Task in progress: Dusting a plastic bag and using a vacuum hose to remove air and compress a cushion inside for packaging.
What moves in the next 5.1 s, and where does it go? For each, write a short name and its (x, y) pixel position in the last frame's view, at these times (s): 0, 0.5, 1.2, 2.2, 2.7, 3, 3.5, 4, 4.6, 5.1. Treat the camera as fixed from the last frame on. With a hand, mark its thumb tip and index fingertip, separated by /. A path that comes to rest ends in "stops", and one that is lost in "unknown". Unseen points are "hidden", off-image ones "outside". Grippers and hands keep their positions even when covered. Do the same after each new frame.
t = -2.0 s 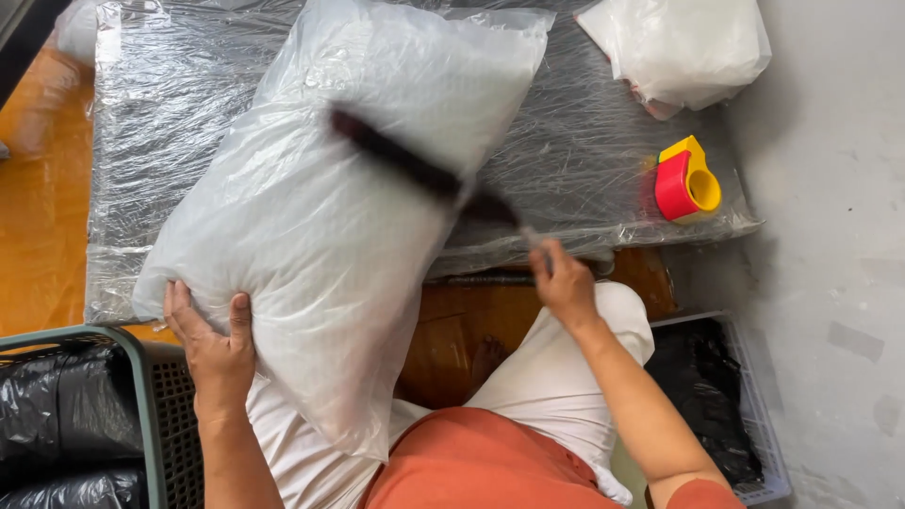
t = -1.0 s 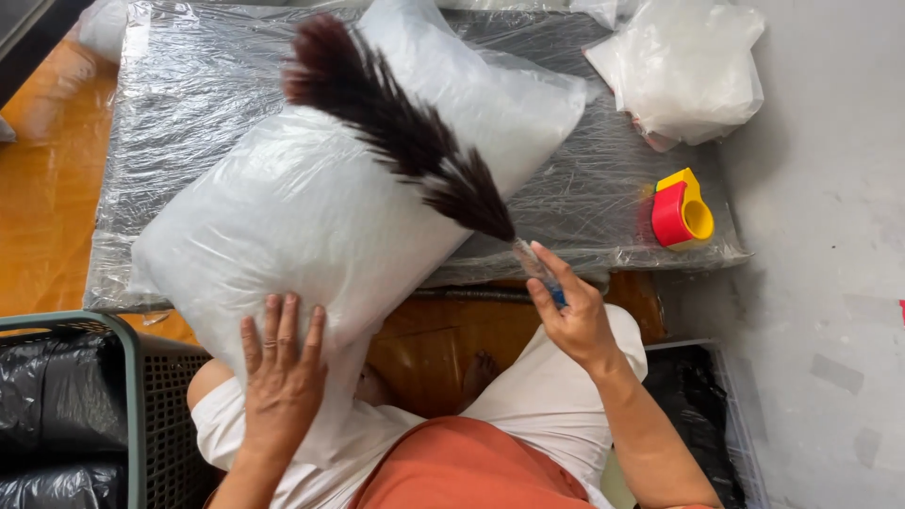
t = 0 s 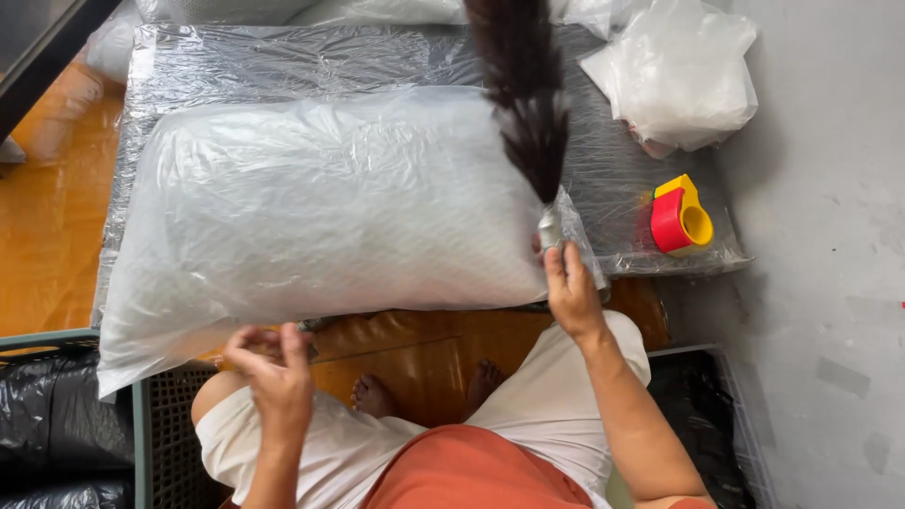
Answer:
white cushion in a clear plastic bag: (346, 209) (370, 192) (337, 189) (337, 220) (379, 205) (390, 199) (366, 214) (363, 191) (316, 223) (311, 213)
dark brown feather duster: (534, 127) (278, 332) (484, 166) (411, 186) (331, 391) (338, 403) (544, 148) (494, 185) (422, 186) (163, 256)
left hand: (291, 332)/(256, 327) (274, 218)/(238, 220) (303, 320)/(257, 305) (349, 337)/(269, 323) (328, 395)/(327, 374) (348, 416)/(356, 414) (295, 380)/(270, 379) (331, 318)/(232, 295) (331, 322)/(340, 319) (335, 330)/(323, 330)
right hand: (552, 252)/(538, 247) (406, 412)/(408, 391) (482, 297)/(488, 295) (479, 327)/(484, 278) (444, 412)/(425, 380) (451, 415)/(428, 385) (528, 270)/(531, 289) (426, 338)/(456, 304) (357, 367)/(380, 330) (283, 386)/(299, 371)

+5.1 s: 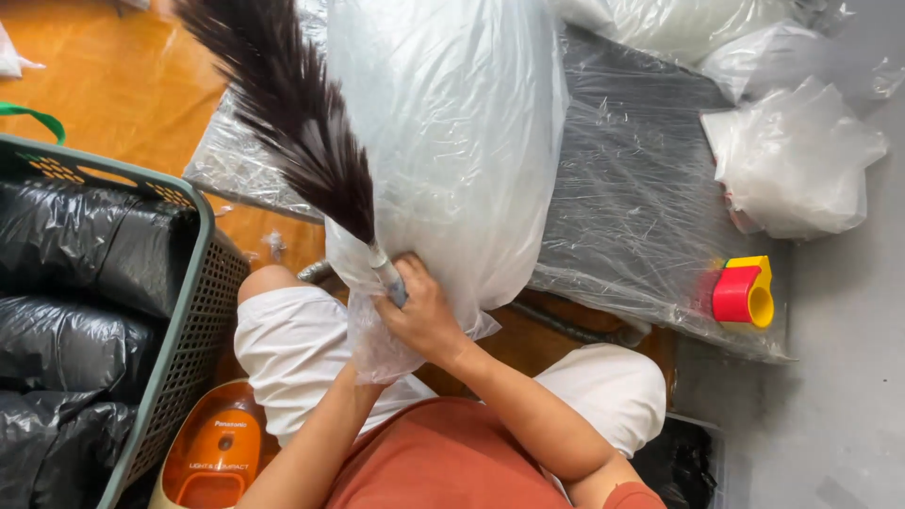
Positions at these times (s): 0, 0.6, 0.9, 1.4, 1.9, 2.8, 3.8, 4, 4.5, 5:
white cushion in a clear plastic bag: (445, 148) (466, 145) (437, 141) (441, 128) (427, 132) (458, 160) (420, 149) (442, 141) (443, 132) (447, 123)
dark brown feather duster: (314, 141) (423, 122) (580, 131) (369, 308) (579, 104) (404, 289) (392, 333) (457, 240) (580, 173) (625, 122)
left hand: (424, 267)/(409, 264) (397, 241)/(398, 252) (374, 211)/(376, 222) (360, 233)/(373, 241) (335, 255)/(352, 261) (293, 295)/(297, 288) (229, 278)/(182, 233) (310, 297)/(238, 241) (442, 318)/(353, 255) (443, 269)/(403, 227)
right hand: (372, 299)/(390, 291) (475, 257)/(445, 268) (564, 275)/(576, 226) (480, 355)/(461, 318) (595, 240)/(605, 208) (525, 370)/(513, 333) (505, 376)/(488, 345) (544, 356)/(529, 333) (474, 296)/(494, 290) (483, 291)/(515, 267)

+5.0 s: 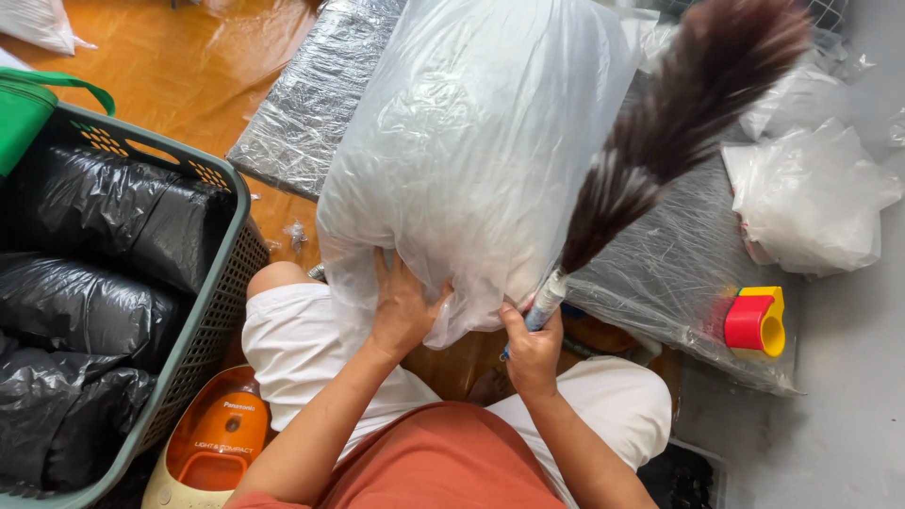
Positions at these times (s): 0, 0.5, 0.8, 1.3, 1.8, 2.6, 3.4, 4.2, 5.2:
white cushion in a clear plastic bag: (474, 148) (557, 186) (524, 190) (498, 218) (518, 191) (512, 144) (510, 143) (563, 114) (600, 104)
dark brown feather duster: (636, 163) (509, 143) (446, 149) (602, 173) (505, 252) (702, 158) (649, 105) (784, 117) (784, 117)
left hand: (456, 283)/(423, 240) (462, 293)/(465, 281) (412, 295)/(421, 290) (420, 279)/(367, 238) (386, 274)/(404, 264) (450, 252)/(438, 237) (452, 259)/(430, 269) (492, 153)/(432, 125) (510, 178)/(517, 108)
right hand: (492, 307)/(524, 288) (440, 229)/(464, 242) (454, 239)/(444, 252) (655, 302)/(657, 272) (557, 365)/(552, 340) (650, 245)/(652, 229) (665, 194)/(672, 184) (611, 201)/(610, 198) (673, 200)/(682, 191)

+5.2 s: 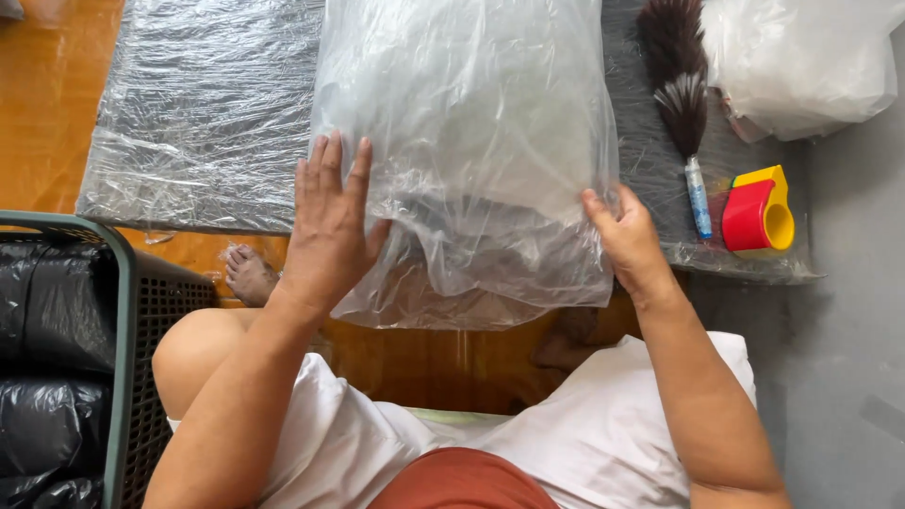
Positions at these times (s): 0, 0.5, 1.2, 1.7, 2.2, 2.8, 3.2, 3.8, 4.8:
white cushion in a clear plastic bag: (467, 106) (479, 113) (461, 122) (478, 116) (501, 117) (492, 106) (489, 100) (467, 113) (481, 121)
left hand: (386, 220)/(362, 139) (377, 204)/(349, 223) (372, 189)/(372, 132) (372, 203)/(372, 169) (392, 230)/(398, 214) (381, 258)/(378, 232) (366, 216)/(362, 207) (388, 230)/(377, 231) (384, 221)/(378, 217)
right hand: (580, 195)/(589, 179) (474, 365)/(447, 334) (536, 248)/(533, 216) (593, 224)/(592, 206) (574, 238)/(590, 200) (566, 219)/(588, 202) (499, 255)/(518, 210) (416, 272)/(405, 241) (445, 250)/(435, 238)

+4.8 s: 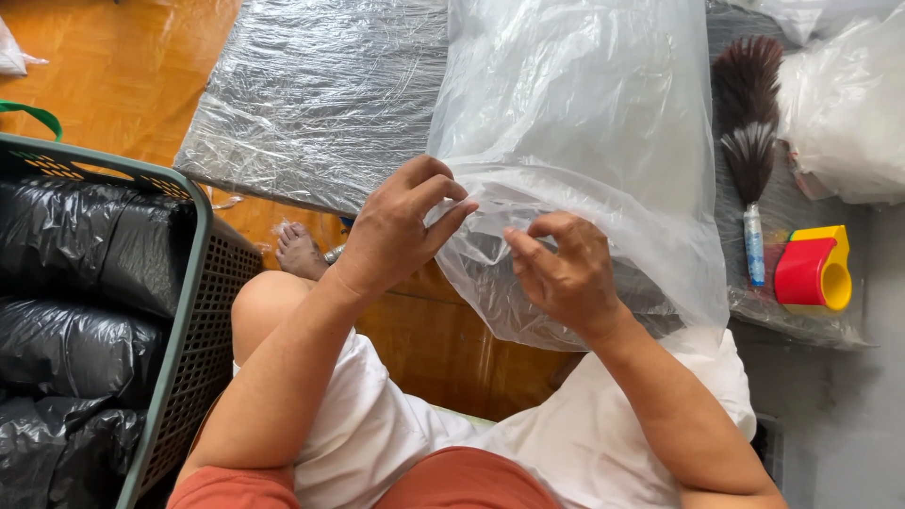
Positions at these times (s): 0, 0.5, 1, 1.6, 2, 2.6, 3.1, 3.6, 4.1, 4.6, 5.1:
white cushion in a clear plastic bag: (580, 120) (578, 118) (584, 121) (588, 144) (621, 146) (590, 131) (566, 126) (548, 135) (564, 132) (556, 136) (554, 138)
vacuum hose with gray nozzle: (335, 254) (335, 254) hidden hidden hidden hidden (602, 351) (529, 363) (487, 354) (455, 350) (459, 333)
left hand: (465, 206)/(459, 201) (468, 217)/(464, 207) (456, 217)/(463, 202) (456, 236)/(459, 207) (456, 209)/(458, 186) (455, 212)/(450, 186) (452, 228)/(447, 202) (445, 228)/(443, 207) (438, 246)/(405, 196) (429, 251)/(404, 256) (427, 254)/(415, 252)
right hand: (516, 245)/(508, 232) (487, 260)/(499, 243) (534, 247)/(535, 248) (518, 297)/(514, 274) (874, 273)/(863, 282) (673, 343)/(692, 339) (600, 380)/(618, 357) (536, 414)/(524, 383) (498, 417)/(483, 353) (453, 401)/(449, 356) (456, 372)/(449, 334)

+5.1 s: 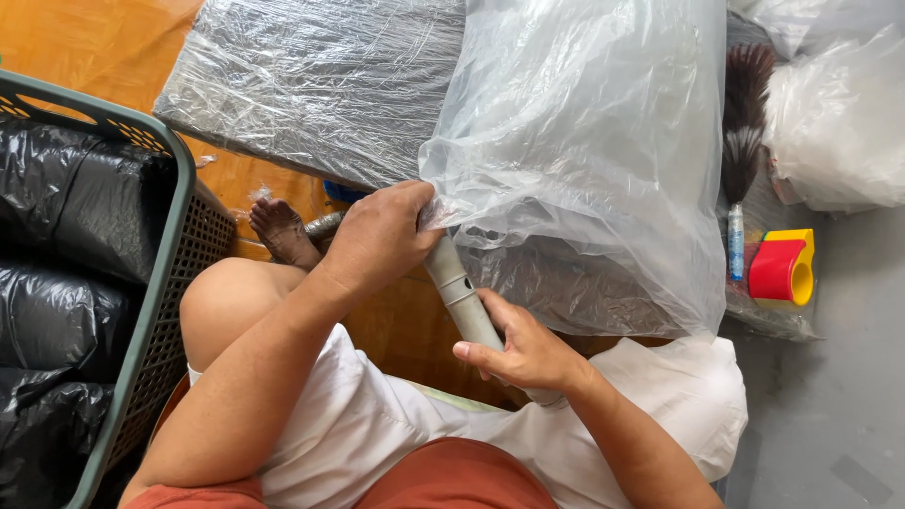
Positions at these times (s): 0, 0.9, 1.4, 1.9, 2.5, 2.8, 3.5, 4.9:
white cushion in a clear plastic bag: (587, 106) (602, 110) (603, 111) (604, 111) (609, 106) (609, 108) (620, 109) (629, 113)
vacuum hose with gray nozzle: (470, 311) (506, 296) (508, 292) (505, 299) (493, 305) (496, 303) (497, 312) (531, 311)
left hand: (436, 224)/(423, 221) (445, 225)/(442, 215) (457, 227)/(450, 220) (464, 239)/(461, 229) (505, 231)/(475, 227) (492, 223)/(470, 223) (505, 233)/(472, 203) (543, 270)/(496, 240)
right hand: (463, 350)/(454, 308) (497, 323)/(485, 286) (496, 303)/(486, 272) (493, 286)/(483, 265) (497, 251)/(469, 239) (520, 240)/(502, 254) (516, 239)/(524, 249) (526, 216)/(529, 205)

